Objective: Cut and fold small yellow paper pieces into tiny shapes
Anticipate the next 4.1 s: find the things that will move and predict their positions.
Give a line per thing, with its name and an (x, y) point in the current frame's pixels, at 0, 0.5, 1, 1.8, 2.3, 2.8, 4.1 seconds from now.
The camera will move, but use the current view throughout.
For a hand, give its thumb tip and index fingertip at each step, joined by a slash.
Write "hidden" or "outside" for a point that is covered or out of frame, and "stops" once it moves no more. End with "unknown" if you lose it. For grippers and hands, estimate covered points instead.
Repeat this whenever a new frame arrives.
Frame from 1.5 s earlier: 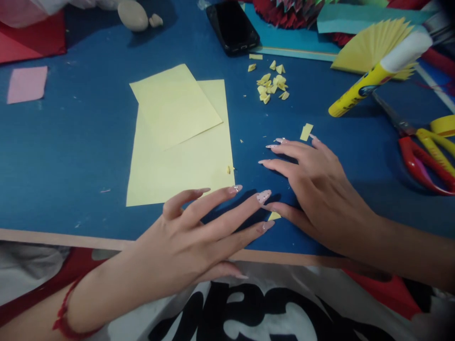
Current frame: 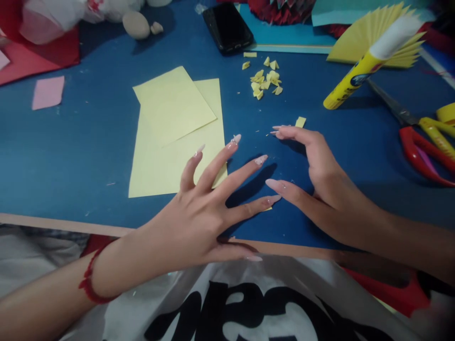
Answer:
small folded yellow paper piece: (269, 207) (265, 207) (260, 206) (254, 211) (259, 213) (269, 220) (278, 224)
left hand: (258, 254)/(275, 200) (241, 257)/(261, 215) (232, 233)/(241, 222) (244, 226)/(251, 225) (248, 219)/(254, 227) (256, 218)/(264, 223) (270, 241)/(273, 243)
right hand: (270, 183)/(275, 132) (277, 197)/(266, 197) (288, 217)/(266, 211) (283, 228)/(261, 222) (265, 206)/(270, 211) (281, 211)/(277, 222) (303, 227)/(290, 228)

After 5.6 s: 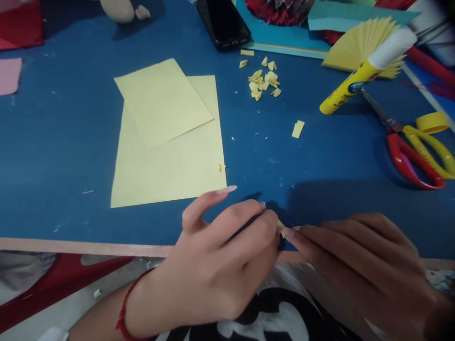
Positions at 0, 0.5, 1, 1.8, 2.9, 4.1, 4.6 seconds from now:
left hand: (270, 239)/(274, 241) (269, 242)/(276, 238) (267, 242)/(276, 239) (260, 239)/(272, 241) (259, 239)/(271, 239) (266, 236)/(268, 233) (268, 240)/(272, 232)

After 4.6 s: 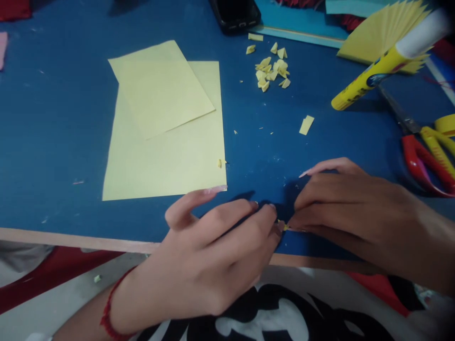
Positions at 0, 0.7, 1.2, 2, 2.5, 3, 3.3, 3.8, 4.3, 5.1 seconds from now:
left hand: (268, 245)/(272, 234) (264, 238)/(272, 226) (260, 249)/(278, 245) (263, 250)/(267, 234) (262, 243)/(268, 236) (259, 241)/(272, 240) (258, 241)/(268, 241) (258, 244)/(271, 238) (265, 253)/(282, 244) (268, 275)/(285, 227)
right hand: (304, 221)/(298, 238) (287, 218)/(296, 234) (281, 213)/(292, 228) (300, 220)/(293, 240) (300, 218)/(295, 244) (292, 208)/(304, 240) (283, 205)/(293, 231) (282, 204)/(291, 229) (284, 203)/(291, 229) (285, 206)/(295, 225)

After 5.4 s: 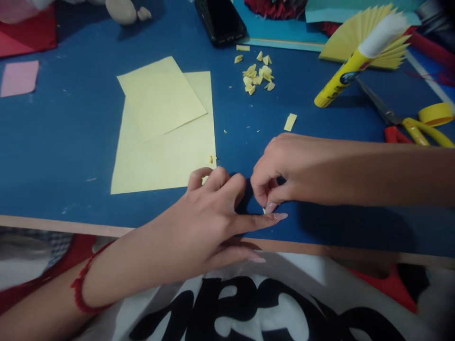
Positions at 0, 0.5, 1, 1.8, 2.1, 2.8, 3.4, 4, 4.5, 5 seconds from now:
small folded yellow paper piece: (265, 211) (266, 212) (264, 211) (262, 210) (262, 210) (262, 209) (263, 209) (267, 218) (260, 210) (253, 203)
left hand: (261, 257)/(276, 220) (257, 253)/(274, 212) (255, 248)/(276, 210) (253, 253)/(277, 209) (245, 250)/(277, 209) (260, 243)/(278, 209) (253, 237)/(273, 212) (250, 238)/(259, 212) (245, 223)/(251, 201) (279, 142)/(285, 135)
right hand: (270, 198)/(278, 210) (267, 199)/(278, 210) (269, 201)/(281, 216) (264, 192)/(279, 214) (264, 192)/(280, 214) (265, 189)/(260, 187) (259, 176)/(264, 165) (269, 231)/(274, 215) (260, 199)/(266, 200) (250, 207)/(259, 206)

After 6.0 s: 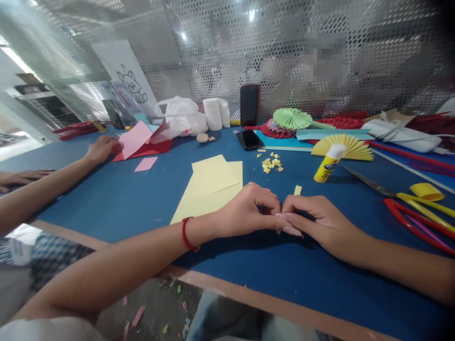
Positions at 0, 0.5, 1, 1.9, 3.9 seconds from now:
scissors with red and yellow handles: (394, 197) (394, 197) (394, 197) (394, 197) (313, 229)
left hand: (311, 233)/(270, 231) (295, 236)/(262, 235) (310, 250)/(258, 229) (307, 240)/(286, 231) (287, 206)/(275, 210)
right hand: (277, 213)/(292, 230) (272, 227)/(291, 243) (275, 239)/(296, 254) (279, 203)/(292, 225) (297, 230)/(316, 249)

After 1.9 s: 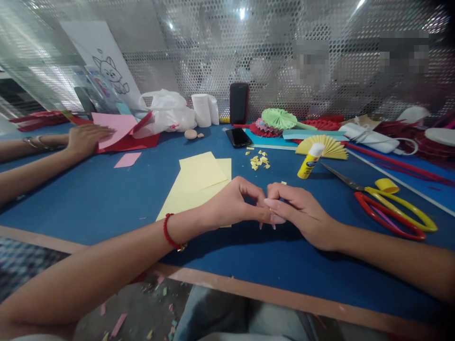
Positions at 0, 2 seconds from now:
scissors with red and yellow handles: (361, 190) (291, 217)
left hand: (289, 229)/(271, 222) (271, 198)/(260, 201)
right hand: (265, 196)/(277, 216) (280, 219)/(297, 237)

